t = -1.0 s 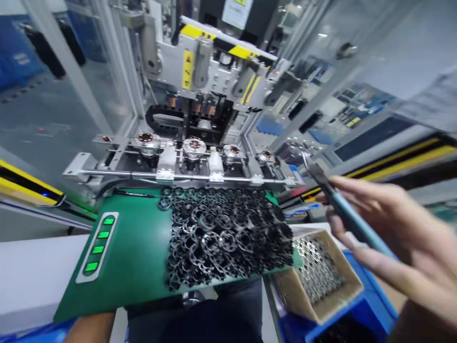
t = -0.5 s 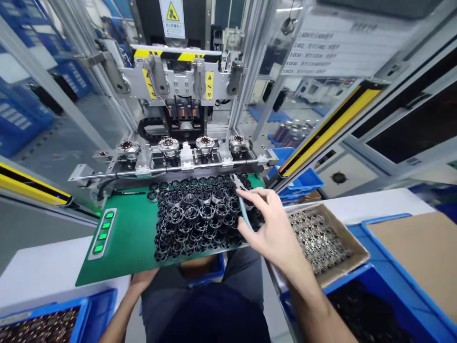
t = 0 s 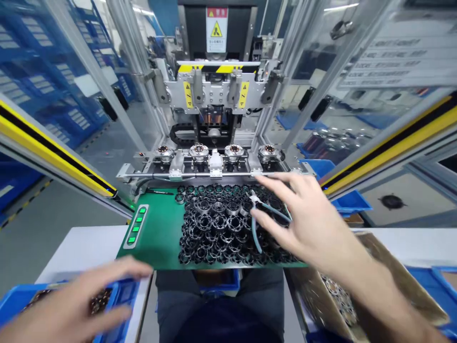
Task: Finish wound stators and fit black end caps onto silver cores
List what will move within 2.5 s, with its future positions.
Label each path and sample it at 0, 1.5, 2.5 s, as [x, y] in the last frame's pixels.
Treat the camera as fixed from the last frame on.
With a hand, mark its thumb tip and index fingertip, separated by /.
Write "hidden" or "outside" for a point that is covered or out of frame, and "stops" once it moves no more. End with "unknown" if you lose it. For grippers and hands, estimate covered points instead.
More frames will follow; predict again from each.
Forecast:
copper-wound stator: [164, 150] [155, 209] hidden
copper-wound stator: [199, 149] [168, 210] hidden
left hand: [129, 272]/[141, 248] [154, 216]/[152, 216] [240, 154]/[233, 148]
right hand: [247, 202]/[248, 174] [172, 220]/[172, 212] [267, 156]/[268, 150]

